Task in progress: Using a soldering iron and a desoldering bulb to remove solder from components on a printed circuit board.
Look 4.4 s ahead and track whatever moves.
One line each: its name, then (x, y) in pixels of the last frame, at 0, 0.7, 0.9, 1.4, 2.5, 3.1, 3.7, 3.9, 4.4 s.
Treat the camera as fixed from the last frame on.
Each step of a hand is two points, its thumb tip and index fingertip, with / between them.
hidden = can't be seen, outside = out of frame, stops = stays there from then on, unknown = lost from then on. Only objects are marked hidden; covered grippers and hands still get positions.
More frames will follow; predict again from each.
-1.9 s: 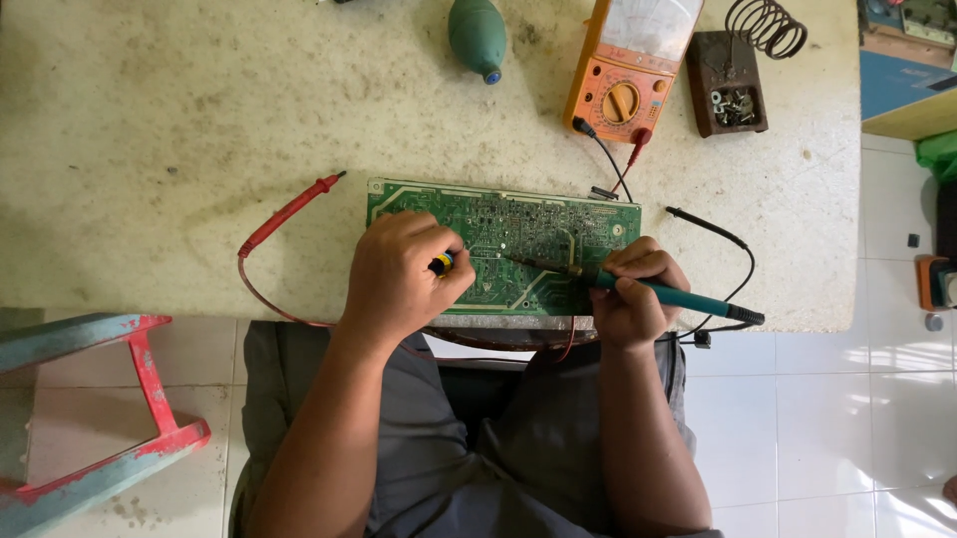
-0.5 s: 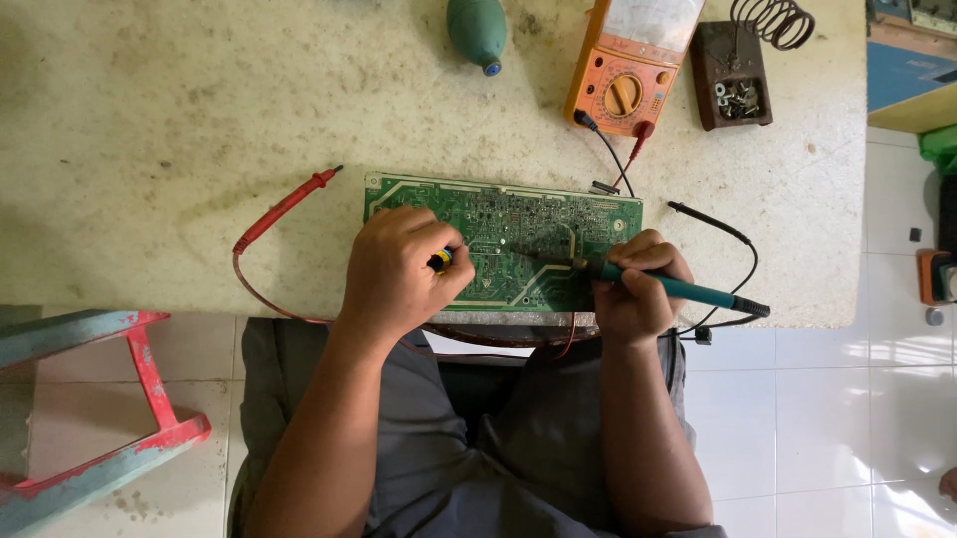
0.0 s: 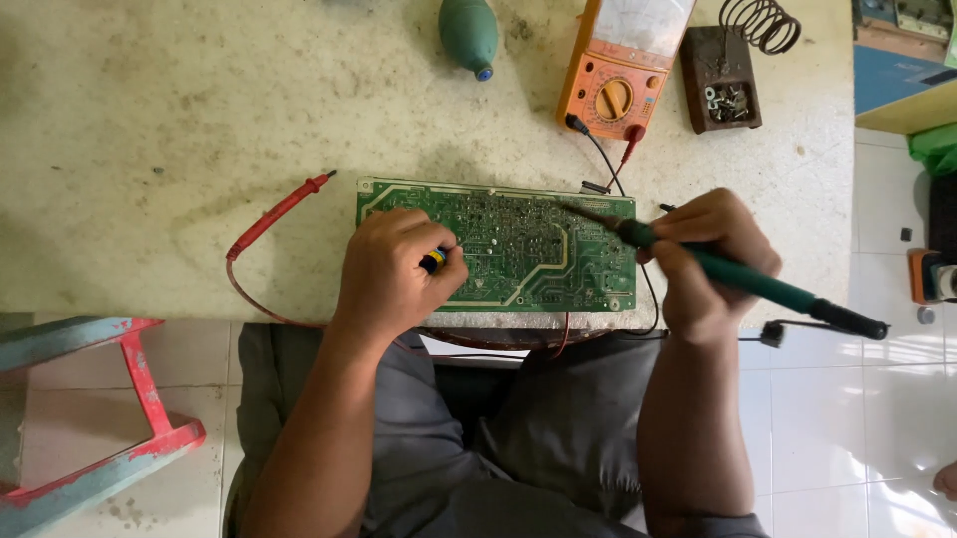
teal soldering iron: (700, 260) (654, 286) (666, 289) (675, 287) (661, 302) stops
blue solder wire spool: (432, 260) (432, 262) (431, 260) (449, 272) (475, 276) stops
left hand: (454, 249)/(452, 255) (453, 249)/(451, 260) (452, 248)/(450, 257) (462, 256)/(460, 262) (488, 259)/(486, 265) stops
right hand: (653, 250)/(665, 245) (648, 290)/(646, 281) (665, 294)/(660, 282) (679, 295)/(675, 286) (653, 305)/(652, 297) stops

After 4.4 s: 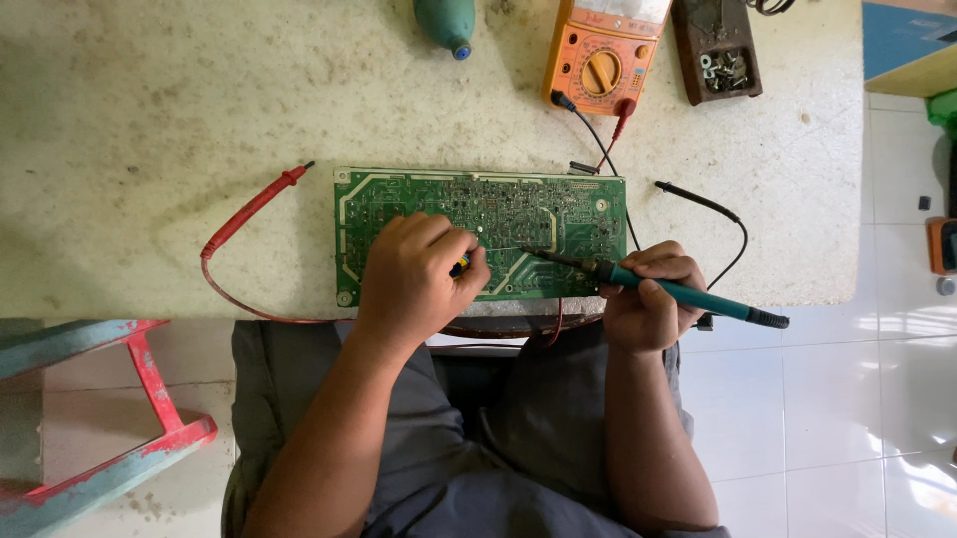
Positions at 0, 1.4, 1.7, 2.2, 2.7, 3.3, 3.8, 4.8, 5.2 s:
teal soldering iron: (650, 284) (661, 293) (660, 292) (664, 296) (641, 381) (637, 385) (628, 395) (616, 386) (614, 386)
blue solder wire spool: (459, 266) (458, 282) (460, 281) (460, 279) (460, 291) (467, 336) stops
left hand: (475, 246)/(469, 253) (472, 270)/(469, 283) (473, 269)/(469, 282) (473, 264)/(471, 278) (480, 268)/(465, 287) (495, 319)/(481, 323) stops
right hand: (641, 289)/(641, 280) (657, 295)/(656, 291) (654, 295)/(653, 289) (667, 309)/(658, 287) (638, 390)/(642, 374) (629, 382)/(631, 377) (613, 385)/(620, 382) (595, 374)/(606, 374) (594, 373)/(606, 374)

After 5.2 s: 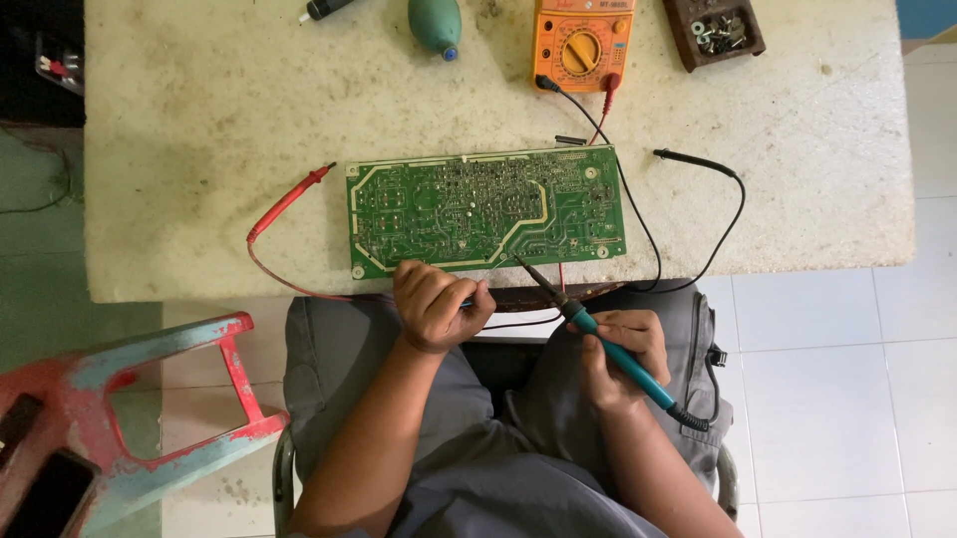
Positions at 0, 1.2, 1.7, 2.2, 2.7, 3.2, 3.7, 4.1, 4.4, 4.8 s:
teal soldering iron: (606, 342) (607, 342) (607, 342) (611, 341) (713, 312) (702, 312) (699, 312) (696, 311) (690, 312) (688, 310)
blue solder wire spool: (465, 302) (465, 302) (463, 301) (464, 301) (516, 264) (528, 203) (538, 210) stops
left hand: (482, 283)/(474, 291) (481, 283)/(473, 290) (480, 282)/(474, 289) (482, 284)/(474, 289) (540, 251)/(526, 256) (565, 199)/(550, 209) (567, 215)/(557, 221) stops
right hand: (584, 331)/(598, 332) (580, 332)/(593, 330) (584, 329)/(597, 328) (592, 330)/(604, 334) (717, 308)/(720, 313) (708, 304)/(713, 307) (704, 305)/(709, 308) (700, 305)/(705, 310) (695, 304)/(700, 308) (690, 301)/(695, 305)

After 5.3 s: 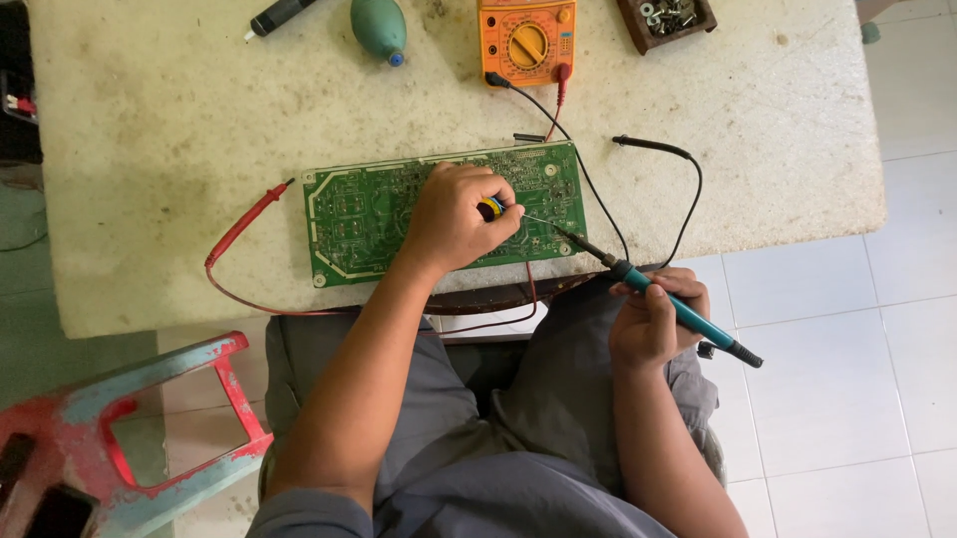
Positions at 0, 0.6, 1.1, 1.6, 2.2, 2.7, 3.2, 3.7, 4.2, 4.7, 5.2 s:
blue solder wire spool: (492, 208) (491, 209) (492, 209) (492, 209) (492, 210) (491, 210) (489, 211) (491, 211) (491, 211) (491, 212) (448, 189)
left hand: (521, 205)/(508, 215) (521, 207)/(506, 217) (521, 207)/(506, 217) (522, 206)/(507, 217) (521, 207)/(506, 217) (523, 207)/(506, 217) (521, 212)/(506, 221) (522, 213)/(507, 221) (521, 211)/(506, 220) (520, 211)/(508, 220) (488, 178)/(483, 184)

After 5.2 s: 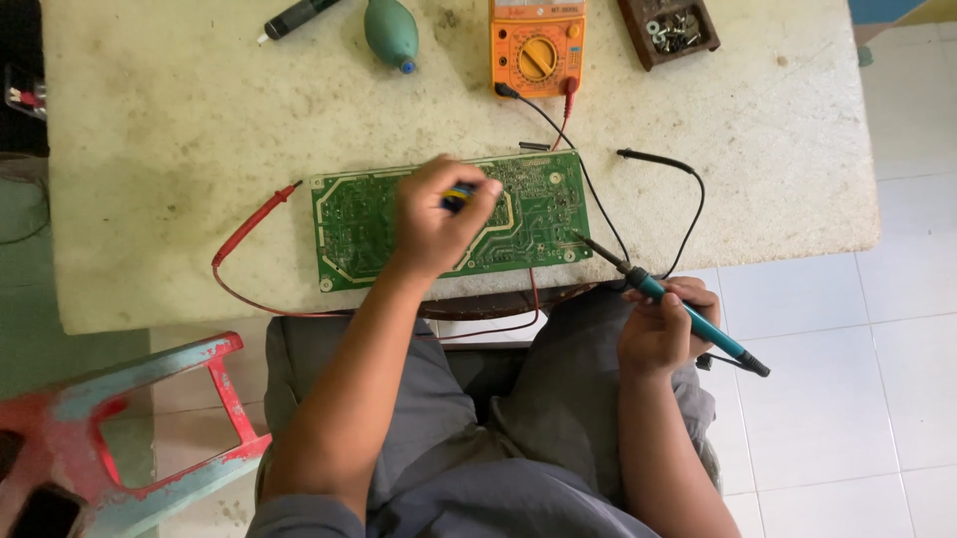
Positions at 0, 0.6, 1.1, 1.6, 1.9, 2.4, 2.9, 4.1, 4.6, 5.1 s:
teal soldering iron: (670, 303) (679, 288) (676, 270) (685, 247) (684, 243) (682, 250) (680, 253) stops
blue solder wire spool: (458, 196) (360, 132) (292, 88) stops
green rubber desoldering bulb: (390, 31) (390, 31) (390, 31) (390, 31) (390, 31) (399, 29) (354, 196) (276, 175) (278, 185) (345, 245)
left hand: (497, 186)/(492, 191) (274, 88)/(261, 20) (309, 143)/(290, 84) (293, 344)/(289, 333) (336, 178)/(343, 156) (405, 69)/(403, 5) (372, 203)/(345, 194) (252, 138)/(258, 145) (250, 156)/(256, 185) (327, 219)/(329, 238)
right hand: (672, 294)/(677, 296) (682, 283)/(684, 285) (682, 273)/(687, 269) (698, 254)/(700, 247) (702, 251)/(697, 245) (697, 258)/(700, 261) (700, 260)/(695, 256) stops

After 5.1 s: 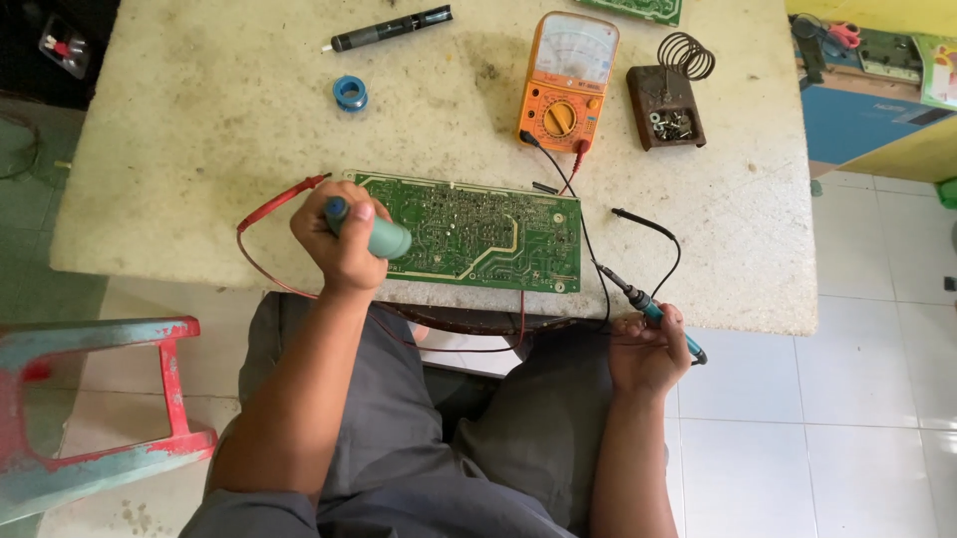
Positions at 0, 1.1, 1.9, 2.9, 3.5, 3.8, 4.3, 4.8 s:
green rubber desoldering bulb: (372, 232) (546, 227) (562, 178) (516, 160) (452, 169) (432, 152) (424, 146) (398, 131)
left hand: (365, 204)/(359, 223) (552, 200)/(548, 210) (581, 143)/(562, 171) (534, 127)/(508, 161) (460, 133)/(436, 172) (439, 118)/(423, 153) (438, 112)/(418, 148) (416, 96)/(394, 135)

